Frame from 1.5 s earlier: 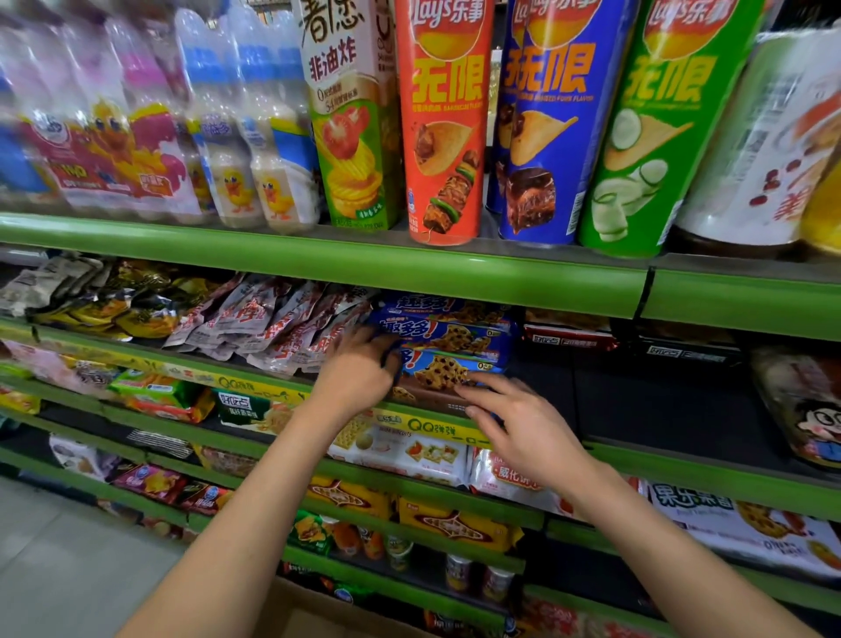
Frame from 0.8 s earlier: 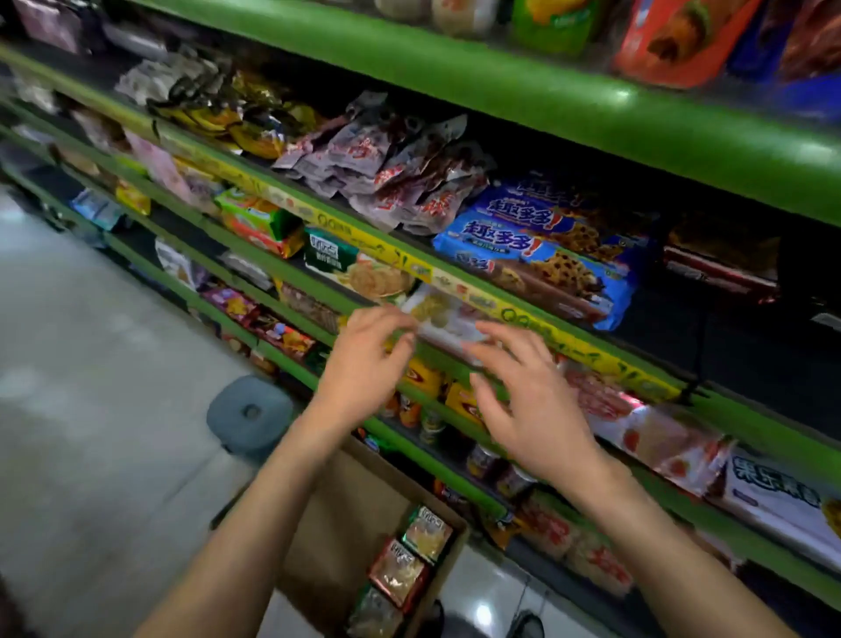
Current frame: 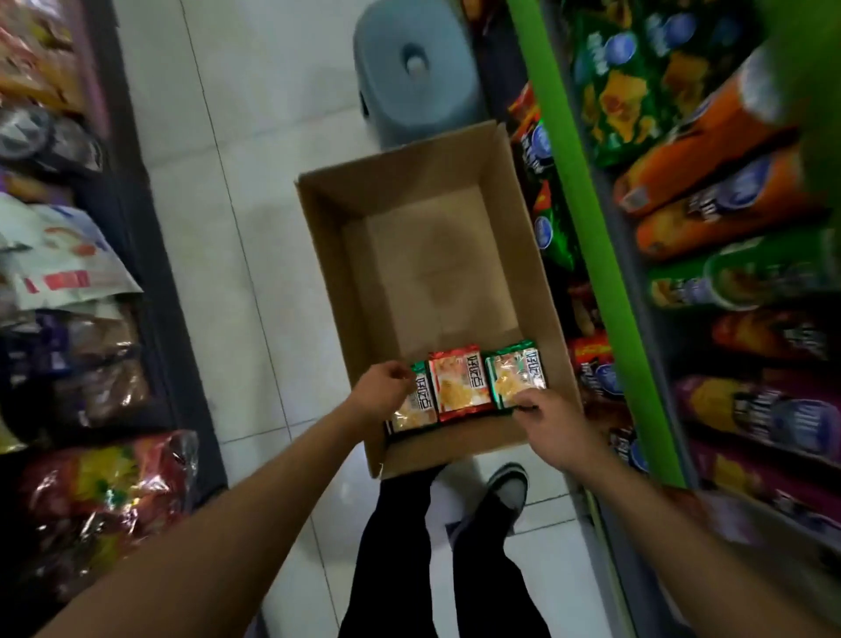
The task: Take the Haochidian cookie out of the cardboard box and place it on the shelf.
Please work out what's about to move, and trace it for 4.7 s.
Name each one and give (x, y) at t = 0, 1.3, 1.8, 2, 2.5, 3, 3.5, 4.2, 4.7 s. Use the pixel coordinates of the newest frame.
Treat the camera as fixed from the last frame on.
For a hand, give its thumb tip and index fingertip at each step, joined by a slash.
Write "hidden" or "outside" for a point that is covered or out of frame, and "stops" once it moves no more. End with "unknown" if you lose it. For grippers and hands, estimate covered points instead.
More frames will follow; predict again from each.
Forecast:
left hand: (411, 383)/(414, 378) (429, 361)/(427, 371) unknown

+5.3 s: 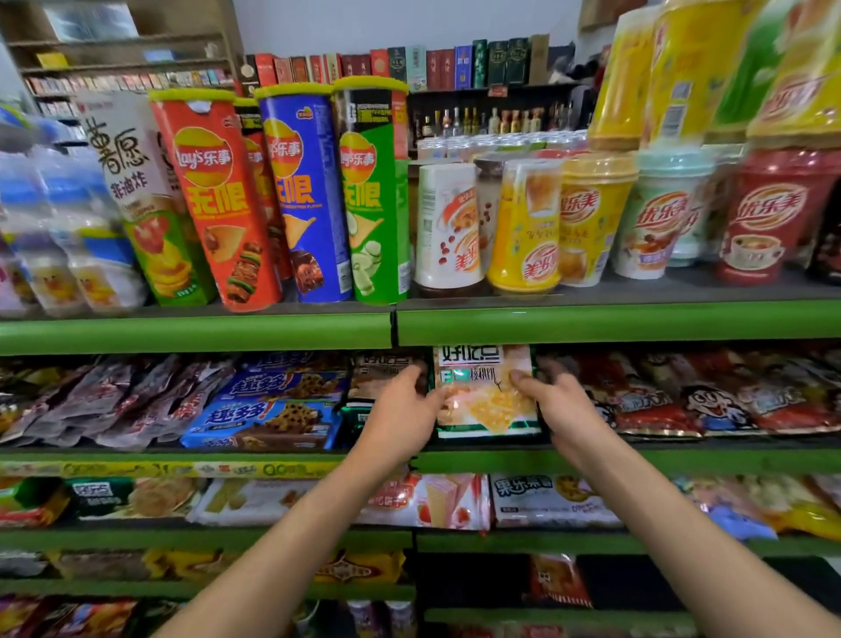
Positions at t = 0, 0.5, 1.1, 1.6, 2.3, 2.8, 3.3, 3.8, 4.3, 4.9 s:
green Haochidian cookie pack: (485, 389) (509, 404) (505, 403) (516, 397) (508, 410) (507, 408) (501, 392) (516, 397) (495, 355) (494, 345)
left hand: (440, 386)/(420, 375) (447, 401)/(445, 387) (430, 395)/(439, 394) (461, 400)/(453, 382) (447, 417)/(447, 403) (449, 410)/(448, 396) (442, 397)/(437, 379) (485, 430)/(481, 387) (470, 359)/(458, 331) (468, 349)/(449, 327)
right hand: (506, 374)/(520, 363) (554, 382)/(549, 373) (554, 369)/(548, 378) (569, 367)/(555, 375) (562, 375)/(553, 389) (563, 375)/(550, 384) (546, 388)/(545, 370) (545, 435)/(542, 392) (518, 365)/(521, 337) (520, 349)/(534, 338)

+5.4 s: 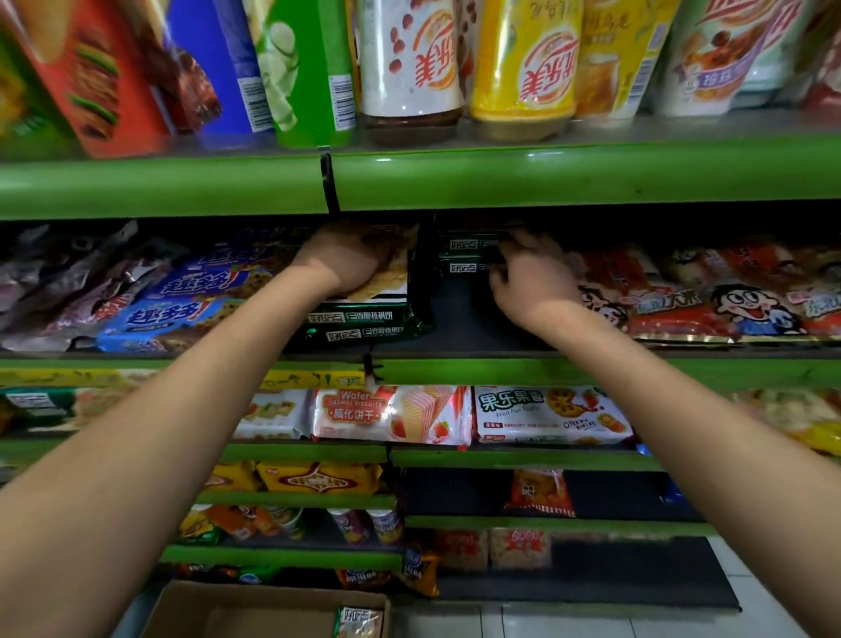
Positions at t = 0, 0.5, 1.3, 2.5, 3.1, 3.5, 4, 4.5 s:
green Haochidian cookie pack: (368, 287) (355, 276) (464, 303) (452, 323) (452, 323) (453, 323) (456, 315) (471, 292)
green Haochidian cookie pack: (360, 334) (360, 334) (360, 334) (360, 334) (360, 334) (360, 334) (360, 334) (365, 296)
left hand: (396, 236)/(381, 233) (313, 276)/(316, 293) (390, 317)/(395, 298) (383, 323)/(380, 314) (382, 323)/(380, 317) (382, 323)/(381, 318) (382, 317)/(379, 303) (336, 278)/(345, 282)
right hand: (493, 270)/(501, 252) (396, 287)/(401, 287) (533, 291)/(513, 291) (530, 305)/(521, 317) (530, 307)/(520, 320) (530, 306)/(519, 319) (521, 300)/(514, 304) (505, 294)/(520, 286)

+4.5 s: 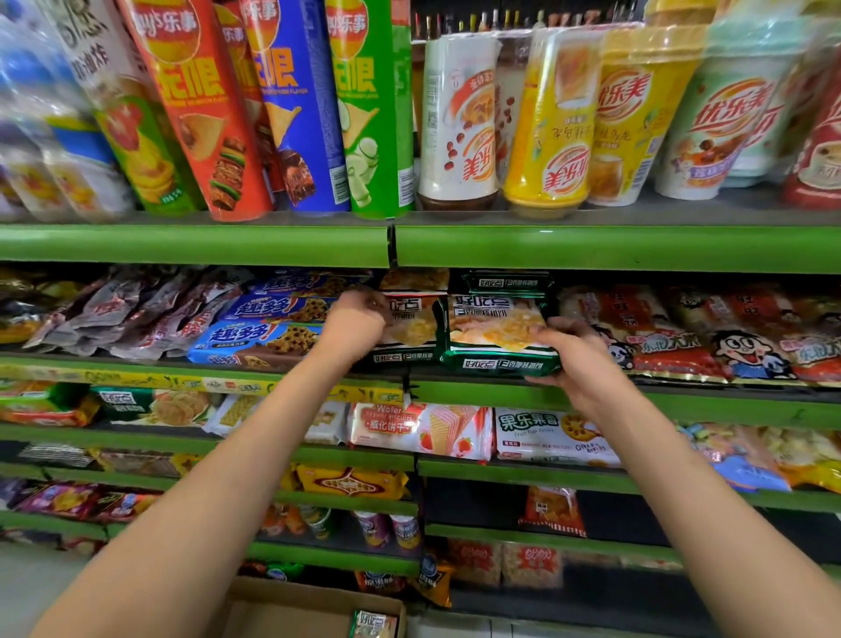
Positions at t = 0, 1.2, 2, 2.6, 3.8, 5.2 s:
green Haochidian cookie pack: (498, 329) (495, 332) (499, 333) (499, 331) (500, 331) (489, 368)
green Haochidian cookie pack: (406, 325) (414, 319) (368, 305) (387, 333) (383, 323) (491, 331)
left hand: (384, 311)/(391, 314) (389, 283)/(374, 289) (312, 309)/(317, 305) (333, 341)/(337, 345) (325, 336)/(333, 335) (461, 368)/(449, 308)
right hand: (527, 331)/(540, 324) (522, 333)/(540, 321) (524, 335)/(544, 318) (526, 334)/(541, 315) (526, 335)/(541, 315) (500, 375)/(527, 303)

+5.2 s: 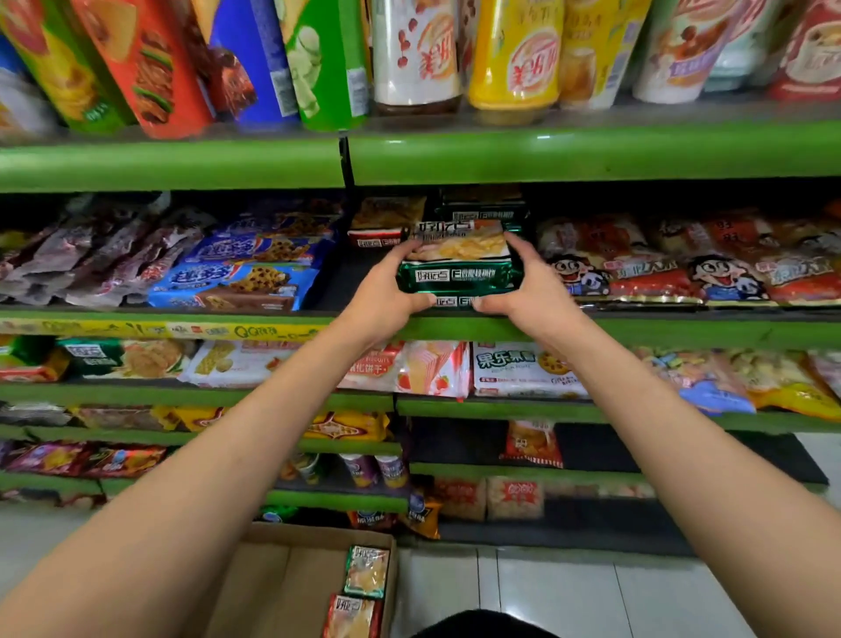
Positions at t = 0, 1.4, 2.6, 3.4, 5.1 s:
green Haochidian cookie pack: (459, 300) (485, 189) stops
green Haochidian cookie pack: (459, 258) (482, 166) (460, 183) hidden hidden
red Haochidian cookie pack: (351, 618) (351, 618) (351, 618) (351, 618) (305, 634)
left hand: (432, 303)/(419, 242) (455, 186)/(448, 176) (350, 291)/(355, 283) outside outside/(302, 637)
right hand: (473, 309)/(501, 235) (501, 184)/(529, 170) (397, 289)/(387, 284) (302, 567)/(292, 568) (309, 624)/(308, 630)

